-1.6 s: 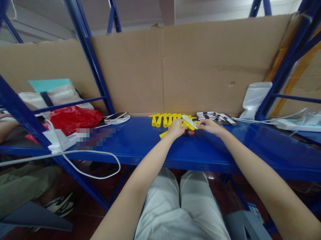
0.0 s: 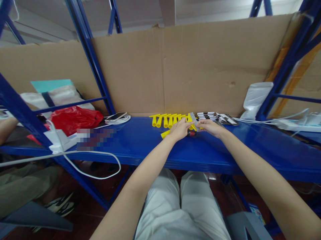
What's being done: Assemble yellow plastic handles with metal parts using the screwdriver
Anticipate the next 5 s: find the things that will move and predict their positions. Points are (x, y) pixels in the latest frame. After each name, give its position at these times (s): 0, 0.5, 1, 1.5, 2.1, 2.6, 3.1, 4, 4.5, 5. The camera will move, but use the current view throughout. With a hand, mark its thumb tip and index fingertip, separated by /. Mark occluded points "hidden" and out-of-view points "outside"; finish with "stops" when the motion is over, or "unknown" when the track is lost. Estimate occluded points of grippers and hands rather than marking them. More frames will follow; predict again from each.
metal scraper blade: (194, 121) (195, 122) (195, 122) (194, 121) (194, 121) (194, 121) (194, 121) (196, 124) (197, 129) (205, 138)
yellow plastic clamp strip: hidden hidden hidden hidden hidden hidden (208, 122) (204, 116) (197, 123) (200, 122)
right hand: (194, 126)/(197, 126) (195, 125)/(197, 126) (195, 124)/(196, 125) (202, 123)/(199, 122) (203, 126)/(204, 128) (207, 126)/(206, 127) (212, 121)/(212, 121) (202, 115)/(202, 117) (193, 121)/(196, 122) (197, 118)/(200, 120)

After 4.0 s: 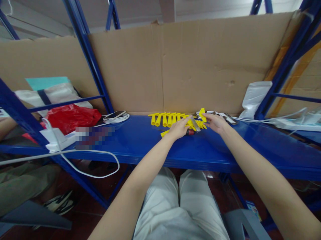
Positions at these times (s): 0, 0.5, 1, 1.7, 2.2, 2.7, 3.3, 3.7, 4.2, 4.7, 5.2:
metal scraper blade: (195, 123) (196, 128) (204, 137) (204, 137) (204, 137) (205, 136) (204, 135) (197, 120) (194, 119) stops
yellow plastic clamp strip: (203, 115) (196, 121) (199, 121) (211, 128) (211, 135) stops
left hand: (189, 126)/(191, 115) (189, 127)/(191, 116) (189, 126)/(192, 119) (187, 125)/(189, 122) (187, 126)/(189, 122) (187, 126)/(189, 122) (187, 126)/(189, 122) (188, 126)/(191, 123) (188, 126)/(193, 119) stops
right hand: (201, 114)/(201, 115) (192, 119)/(195, 121) (196, 117)/(199, 118) (210, 126)/(214, 127) (201, 133)/(208, 135) (200, 136)/(206, 137) (201, 132)/(203, 133) (195, 121)/(200, 122) (193, 122)/(194, 116) (192, 121)/(194, 123) (192, 122)/(196, 125)

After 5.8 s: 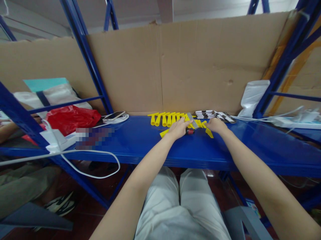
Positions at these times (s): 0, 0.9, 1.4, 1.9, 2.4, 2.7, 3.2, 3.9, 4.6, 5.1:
yellow plastic clamp strip: (209, 133) (209, 133) (201, 118) (195, 123) (194, 123) stops
left hand: (185, 126)/(192, 120) (187, 126)/(191, 121) (187, 125)/(191, 121) (188, 126)/(191, 127) (192, 122)/(190, 127) (192, 122)/(191, 124) (189, 122)/(190, 120) (189, 127)/(191, 121) stops
right hand: (205, 124)/(207, 126) (203, 130)/(210, 131) (198, 115)/(203, 119) (191, 120)/(194, 122) (192, 121)/(194, 118) (192, 120)/(194, 118) (192, 121)/(192, 119) (193, 123)/(193, 122) stops

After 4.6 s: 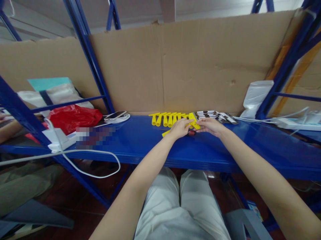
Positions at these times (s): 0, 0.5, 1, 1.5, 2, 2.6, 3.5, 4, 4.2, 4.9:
right hand: (195, 123)/(196, 123) (195, 123)/(196, 124) (195, 124)/(196, 124) (219, 127)/(214, 125) (215, 127)/(211, 127) (211, 128)/(210, 130) (211, 129)/(211, 131) (212, 130)/(211, 132) (211, 130)/(211, 132) (213, 127)/(210, 128)

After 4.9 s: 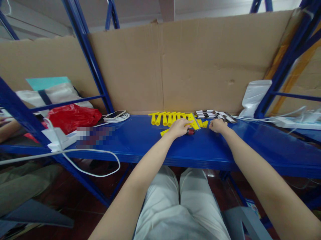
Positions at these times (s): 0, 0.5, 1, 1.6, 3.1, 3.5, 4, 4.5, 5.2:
left hand: (189, 125)/(193, 121) (189, 125)/(193, 122) (189, 126)/(193, 122) (191, 128)/(196, 125) (190, 126)/(195, 123) (188, 124)/(193, 120) (188, 124)/(193, 121) (189, 124)/(193, 118) (185, 124)/(190, 115)
right hand: (211, 127)/(209, 128) (211, 127)/(209, 125) (210, 125)/(207, 122) (198, 116)/(196, 116) (198, 118)/(192, 114) (195, 119)/(195, 122) (194, 120)/(194, 122) (191, 119)/(195, 123) (191, 119)/(195, 123)

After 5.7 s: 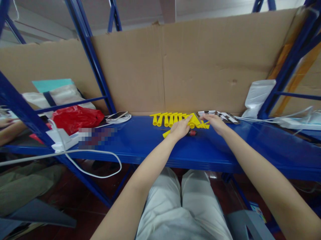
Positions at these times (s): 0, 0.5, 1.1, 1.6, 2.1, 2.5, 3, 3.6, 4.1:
yellow plastic scraper handle: (190, 123) (189, 123) (189, 122) (189, 123) (189, 123) (189, 123) (182, 124) (182, 131) (182, 131)
yellow plastic clamp strip: (196, 120) (194, 119) (194, 118) (194, 119) (194, 119) (195, 119) (188, 110) (190, 118) (189, 117)
left hand: (187, 125)/(191, 115) (187, 124)/(190, 113) (186, 124)/(190, 113) (187, 125)/(190, 114) (187, 125)/(191, 114) (187, 125)/(190, 114) (187, 122)/(189, 120) (190, 128)/(190, 127) (191, 126)/(190, 125)
right hand: (201, 114)/(200, 119) (217, 128)/(215, 129) (215, 129)/(214, 130) (213, 127)/(210, 127) (210, 127)/(209, 128) (211, 128)/(208, 128) (203, 119)/(203, 118) (193, 123)/(197, 121) (193, 121)/(197, 120)

